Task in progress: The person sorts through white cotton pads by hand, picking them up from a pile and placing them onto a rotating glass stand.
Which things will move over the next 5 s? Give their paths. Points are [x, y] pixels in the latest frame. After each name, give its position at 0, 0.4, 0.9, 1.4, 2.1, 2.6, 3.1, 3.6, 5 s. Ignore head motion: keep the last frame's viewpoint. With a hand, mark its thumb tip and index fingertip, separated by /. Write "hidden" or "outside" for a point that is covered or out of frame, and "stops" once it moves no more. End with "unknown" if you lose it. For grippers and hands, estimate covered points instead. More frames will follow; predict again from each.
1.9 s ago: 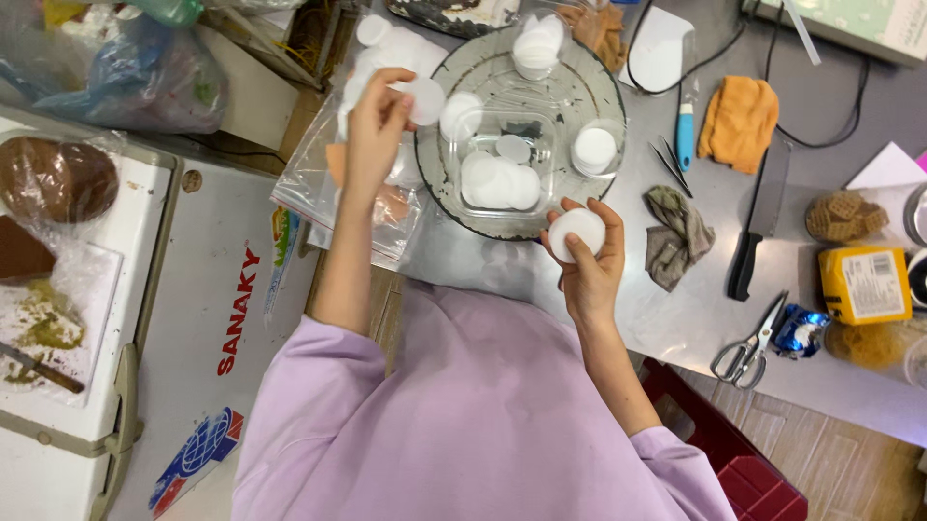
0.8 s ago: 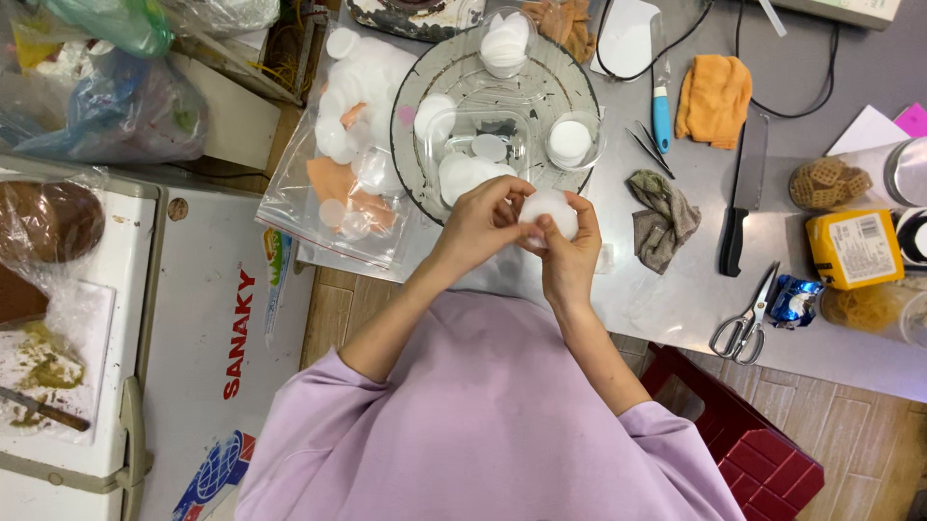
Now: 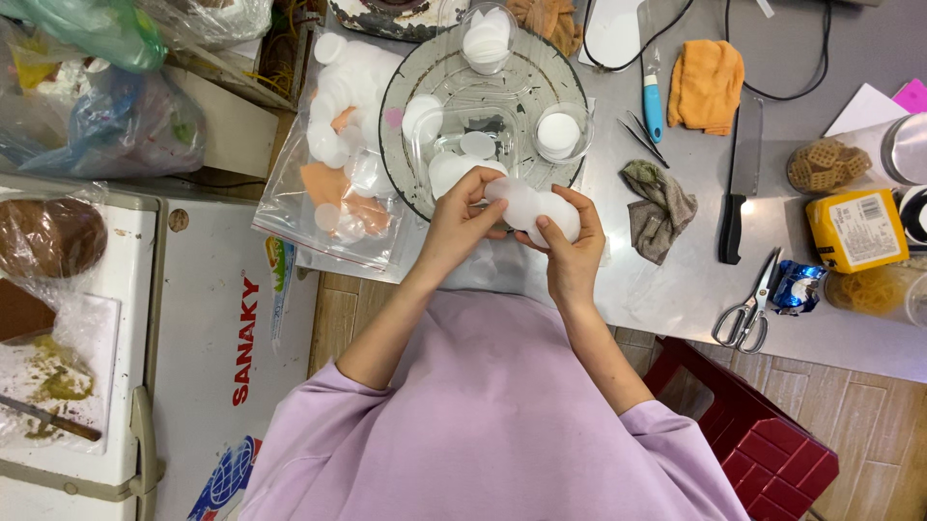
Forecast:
white round pad: [508, 200] [472, 151] [394, 117] [421, 117] hidden hidden hidden hidden hidden
white round pad: hidden hidden hidden hidden [519, 213] [484, 200] [480, 185] hidden hidden
left hand: [507, 203]/[508, 180] [460, 166]/[462, 161] [375, 118]/[380, 117] [405, 123]/[396, 118] [510, 227]/[502, 182] [485, 201]/[490, 165] [483, 193]/[477, 172] [536, 224]/[539, 198] [547, 224]/[548, 194]
right hand: [540, 217]/[554, 191] [534, 219]/[549, 193] [537, 222]/[554, 196] [537, 223]/[554, 198] [533, 219]/[551, 197] [548, 221]/[559, 185] [550, 217]/[567, 187] [561, 218]/[580, 188] [560, 216]/[582, 191]

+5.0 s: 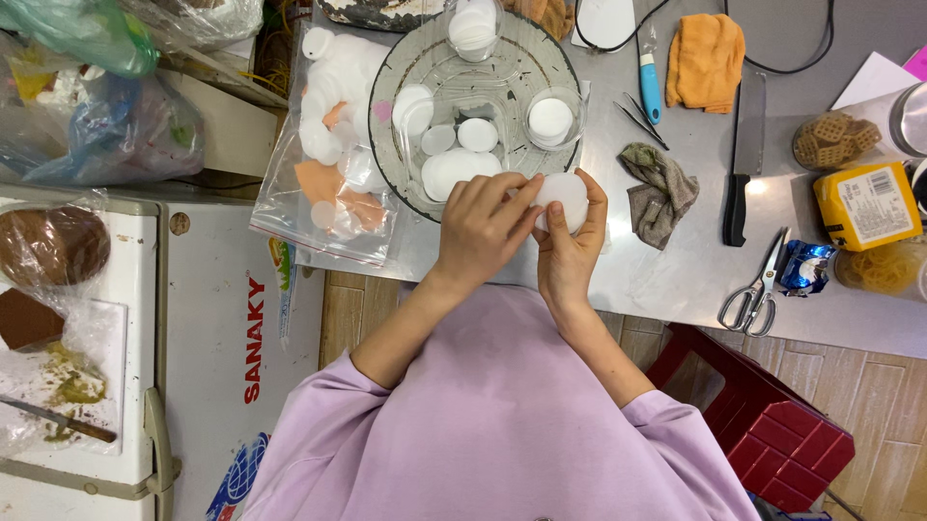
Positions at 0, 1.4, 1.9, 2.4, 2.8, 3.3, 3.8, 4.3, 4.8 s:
stack of white round pads: [561, 203] [528, 246] [533, 250] [532, 250] [544, 239] [541, 235] [531, 212] [518, 216] [540, 213]
white round pad: hidden [505, 198] [508, 202] [504, 206] [342, 106] [410, 111] [411, 110] hidden hidden
left hand: [541, 211]/[540, 180] [500, 204]/[491, 177] [496, 203]/[491, 179] [490, 210]/[491, 177] [337, 105]/[326, 84] [404, 115]/[400, 99] [478, 211]/[459, 179] [492, 199]/[491, 179] [471, 213]/[467, 169]
right hand: [555, 203]/[577, 177] [519, 245]/[525, 196] [525, 252]/[530, 203] [525, 254]/[531, 203] [537, 241]/[548, 192] [533, 235]/[542, 187] [525, 210]/[532, 194] [525, 223]/[528, 173] [529, 213]/[544, 188]

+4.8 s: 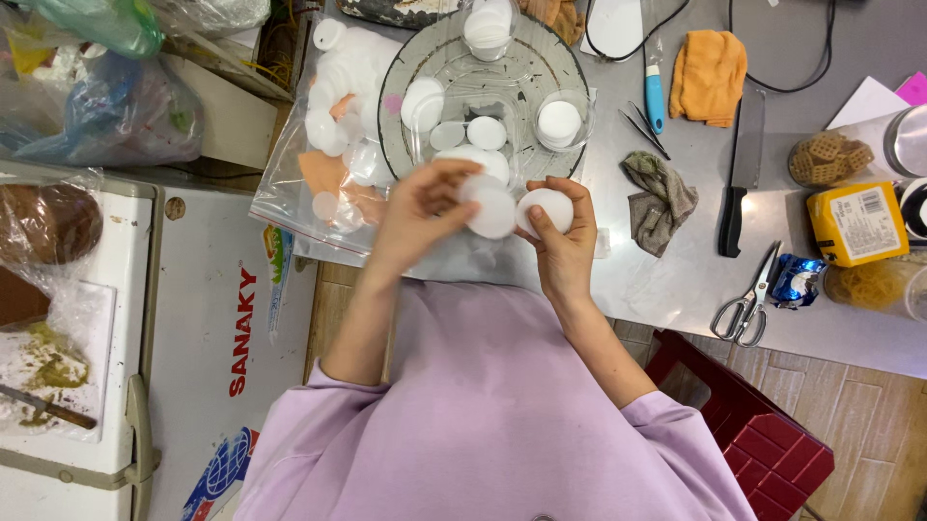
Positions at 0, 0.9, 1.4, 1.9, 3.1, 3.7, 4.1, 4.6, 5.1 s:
stack of white round pads: [545, 211] [536, 217] [528, 209] [551, 213] [544, 224] [553, 212] [548, 221] [556, 229] [566, 225]
fanned bunch of white pads: [488, 205] [508, 224] [495, 207] [490, 182] [494, 192] [475, 171] [510, 197] [500, 204] [480, 176]
left hand: [478, 206]/[476, 163] [515, 222]/[509, 209] [508, 204]/[507, 178] [482, 179]/[480, 165] [495, 192]/[485, 185] [477, 175]/[475, 153] [518, 198]/[512, 176] [499, 197]/[501, 181] [483, 173]/[481, 152]
right hand: [534, 210]/[550, 187] [525, 219]/[540, 194] [535, 210]/[530, 185] [544, 206]/[545, 197] [541, 211]/[535, 196] [549, 208]/[561, 204] [538, 210]/[541, 206] [539, 214]/[542, 209] [553, 209]/[556, 205]

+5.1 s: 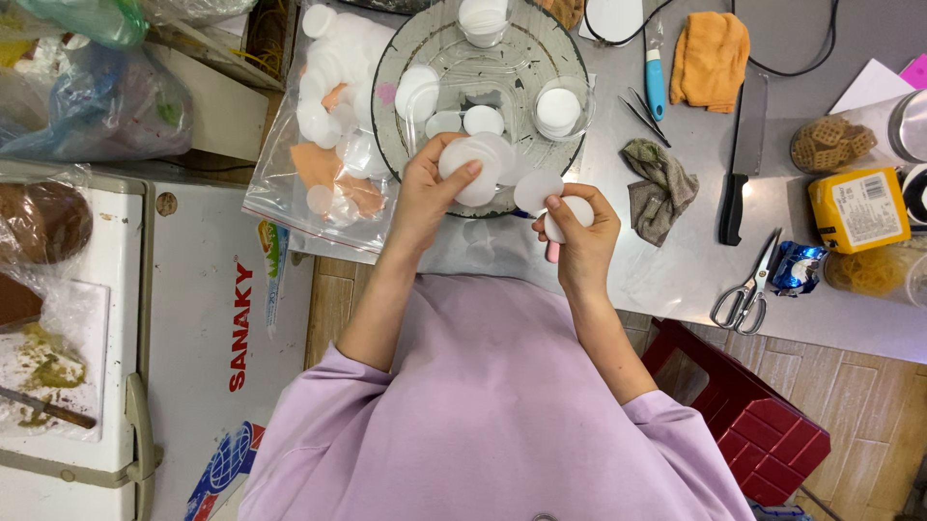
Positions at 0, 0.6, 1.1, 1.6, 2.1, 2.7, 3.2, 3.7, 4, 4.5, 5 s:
stack of white round pads: [565, 216] [538, 196] [550, 200] [562, 205] [563, 204] [562, 204] [575, 204] [568, 204] [541, 204] [544, 203] [535, 206]
white round pad: hidden hidden hidden [517, 186] [512, 170] [510, 175] [466, 148] hidden hidden hidden hidden
white round pad: hidden hidden hidden hidden hidden hidden [544, 180] [535, 182] [508, 186] [379, 87] [422, 87]
left hand: [480, 163]/[478, 142] [520, 184]/[530, 148] [477, 145]/[482, 127] [511, 187]/[511, 172] [492, 188]/[501, 140] [507, 188]/[504, 145] [473, 152]/[468, 131] [475, 163]/[470, 156] [499, 175]/[502, 150] [371, 90]/[359, 69] [412, 111]/[401, 105]
right hand: [552, 200]/[555, 196] [543, 196]/[546, 191] [548, 209]/[555, 160] [541, 204]/[564, 178] [550, 198]/[569, 180] [548, 200]/[561, 187] [559, 197]/[576, 183] [550, 196]/[566, 185] [526, 199]/[541, 184] [530, 201]/[545, 188] [523, 198]/[533, 181]

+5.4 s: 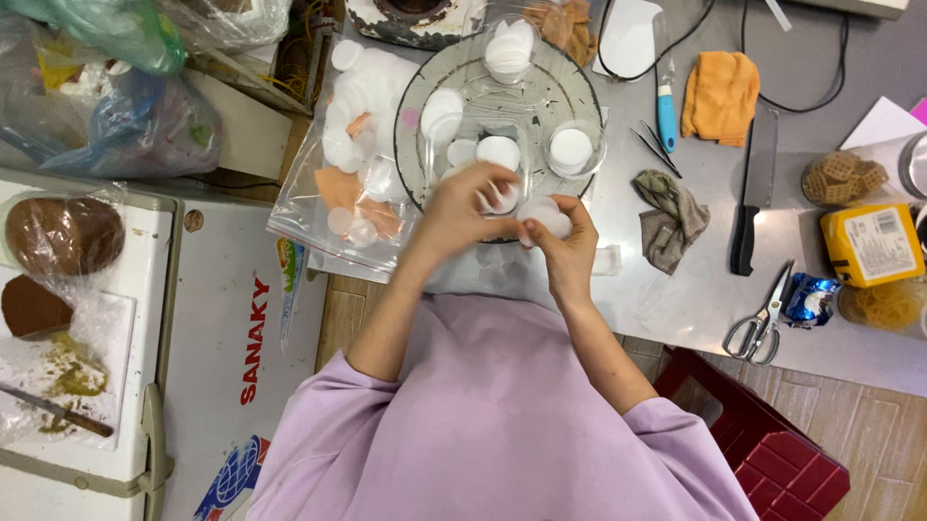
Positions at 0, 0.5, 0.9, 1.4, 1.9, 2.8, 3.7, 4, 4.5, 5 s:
stack of white round pads: [543, 220] [546, 211] [554, 223] [545, 223] [543, 225] [545, 228] [537, 243] stops
white round pad: hidden hidden hidden hidden hidden hidden [524, 203] [523, 206] [521, 211] [483, 189]
left hand: [516, 226]/[508, 187] [516, 207]/[517, 180] [530, 230]/[526, 223] [528, 214]/[506, 199] [516, 209]/[514, 181] [519, 216]/[506, 195] [506, 201]/[512, 178] [506, 203]/[514, 181] [504, 200]/[510, 180] [470, 184]/[470, 167]
right hand: [528, 220]/[541, 206] [542, 219]/[557, 188] [548, 221]/[568, 197] [540, 230]/[552, 217] [540, 229]/[548, 210] [544, 226]/[548, 214] [526, 243]/[549, 190] stops

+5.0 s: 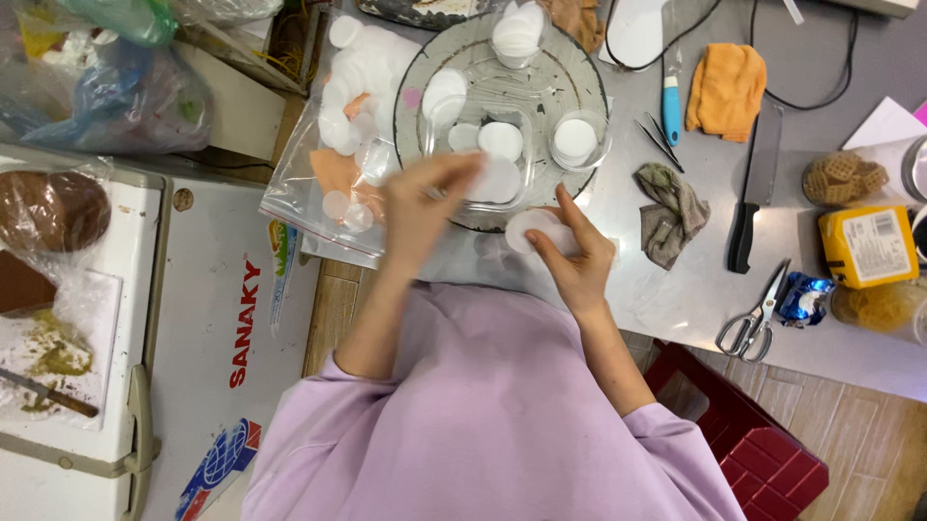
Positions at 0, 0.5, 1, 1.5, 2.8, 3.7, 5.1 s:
stack of white round pads: [540, 233] [552, 228] [557, 219] [551, 205] [522, 201] [525, 202] [514, 191]
white round pad: [490, 178] [434, 102] [446, 92] hidden hidden hidden hidden
left hand: [476, 172]/[477, 155] [425, 97]/[429, 85] [430, 91]/[421, 78] [538, 198]/[538, 168] [513, 198]/[518, 177] [524, 196]/[528, 172] [504, 180]/[504, 167]
right hand: [527, 233]/[560, 186] [543, 227]/[572, 186] [545, 216]/[573, 179] [580, 204]/[571, 174] [553, 208]/[563, 174] [558, 207]/[558, 214] [550, 204]/[559, 189]

